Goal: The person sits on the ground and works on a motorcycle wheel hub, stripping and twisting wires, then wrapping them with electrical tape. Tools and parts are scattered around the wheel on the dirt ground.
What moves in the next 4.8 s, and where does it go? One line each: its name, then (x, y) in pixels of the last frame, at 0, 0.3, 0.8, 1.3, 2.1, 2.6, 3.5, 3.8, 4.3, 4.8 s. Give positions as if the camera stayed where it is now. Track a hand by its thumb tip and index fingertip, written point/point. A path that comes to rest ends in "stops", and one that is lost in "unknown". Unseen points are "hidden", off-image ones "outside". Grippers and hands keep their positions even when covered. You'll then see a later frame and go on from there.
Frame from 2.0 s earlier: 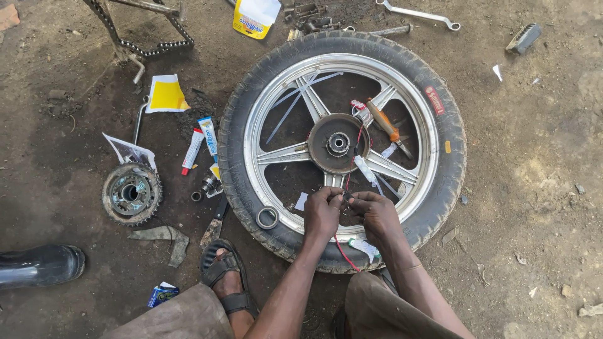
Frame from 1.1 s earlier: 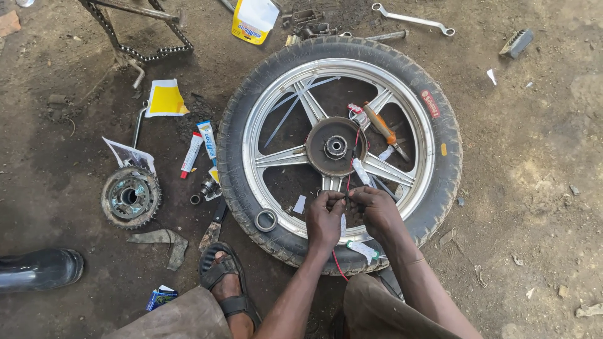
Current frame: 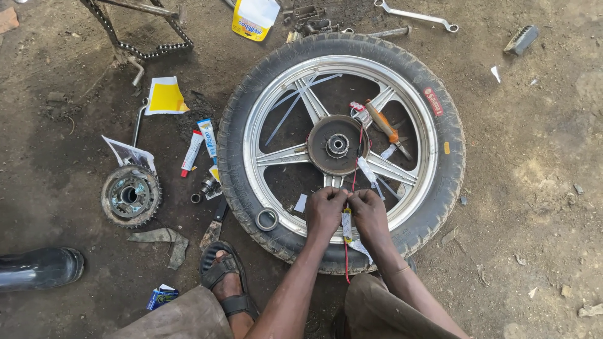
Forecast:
yellow LED module with white backing: (347, 222) (350, 223) (352, 225) (350, 226) (335, 218) (337, 218) (333, 218) (332, 216) hidden hidden
left hand: (347, 193)/(349, 198) (345, 194)/(348, 201) (343, 194)/(346, 200) (346, 193)/(349, 197) (344, 196)/(345, 197) (345, 197)/(346, 192) (347, 191)/(346, 188) (346, 192)/(345, 186) (347, 197)/(349, 193) (350, 197)/(352, 197)

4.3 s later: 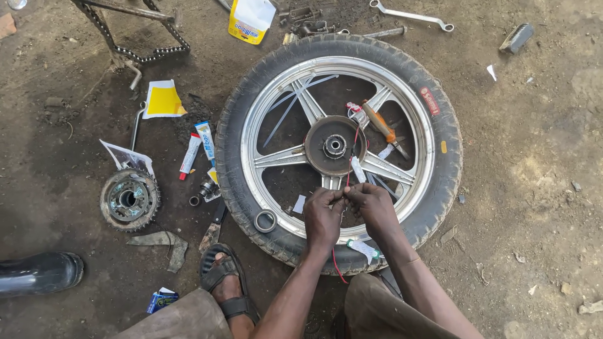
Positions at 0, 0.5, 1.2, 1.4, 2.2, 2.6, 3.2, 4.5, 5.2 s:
yellow LED module with white backing: hidden hidden (330, 219) (338, 219) (350, 224) (352, 227) (361, 224) (361, 206) (374, 196)
left hand: (344, 198)/(347, 194) (348, 199)/(350, 199) (345, 196)/(344, 192) (350, 197)/(349, 193) (346, 191)/(344, 193) (349, 194)/(351, 193) (354, 188)/(353, 193) (346, 189)/(344, 199) (325, 200)/(328, 208)
right hand: (345, 188)/(344, 197) (343, 189)/(345, 193) (344, 196)/(346, 201) (334, 202)/(341, 201) (344, 200)/(344, 195) (346, 201)/(347, 197) (353, 207)/(358, 198) (355, 205)/(356, 195) (379, 201)/(374, 188)

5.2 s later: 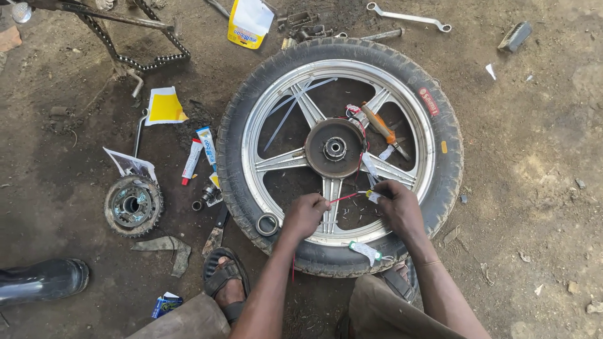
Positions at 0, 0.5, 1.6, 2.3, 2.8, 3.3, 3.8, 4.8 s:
red and black wire: (347, 197) (326, 184) (316, 169) (317, 178) (319, 178) (321, 178) (315, 176) (315, 176)
yellow LED module with white backing: (374, 197) (359, 202) (325, 200) (329, 196) (334, 193) stops
left hand: (325, 201)/(329, 209) (282, 168)/(286, 171) (318, 184)/(315, 178) (330, 200)/(326, 200) (332, 199)/(332, 191) (332, 202)/(340, 190) (335, 201)/(335, 188) (333, 204)/(329, 196)
right hand: (379, 202)/(374, 188) (364, 208)/(359, 197) (346, 190)/(354, 179) (381, 172)/(375, 161) (363, 136)/(364, 136) (363, 145)/(363, 140) (375, 174)/(372, 155) (386, 168)/(381, 159)

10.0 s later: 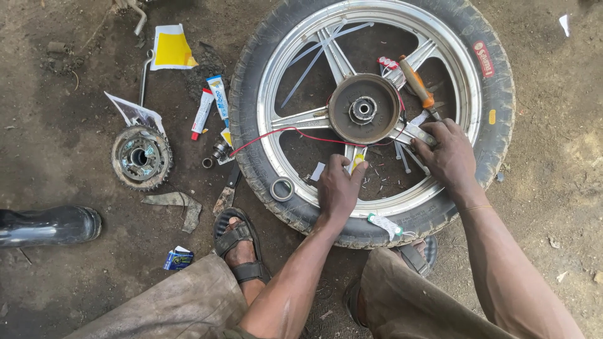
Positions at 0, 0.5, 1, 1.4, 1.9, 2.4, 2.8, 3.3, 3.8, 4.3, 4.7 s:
motorcycle wheel: (368, 113) (368, 113) (368, 113) (368, 113) (365, 113) (357, 112) stops
red and black wire: (337, 142) (331, 140) (328, 124) (326, 124) (326, 131) (340, 152) (333, 162) (347, 167) (360, 166) (365, 167) (369, 165)
yellow LED module with white backing: (358, 161) (385, 154) stops
green LED module with white backing: (384, 225) (384, 225) (384, 225) (384, 225) (384, 225) (384, 225) (465, 151) (348, 190) (349, 214) (350, 211) (351, 209)
white LED module: (416, 133) (417, 133) (413, 133) (403, 80) stops
left hand: (363, 166)/(349, 166) (328, 143)/(328, 143) (320, 122)/(328, 121) (322, 123)/(323, 122) (321, 129)/(323, 130) (339, 159)/(340, 155) (336, 167)/(335, 163) (345, 169)/(348, 166) (355, 173)/(357, 171) (359, 169)/(361, 170) (361, 166)/(365, 170)
right hand: (414, 140)/(422, 130) (412, 140)/(422, 129) (413, 142)/(423, 130) (415, 180)/(433, 164) (441, 185)/(480, 193) (485, 110)/(508, 95) (452, 157)/(468, 157) (342, 222)/(349, 219) (365, 169)/(363, 167) (362, 172)/(363, 170) (367, 170)/(366, 171)

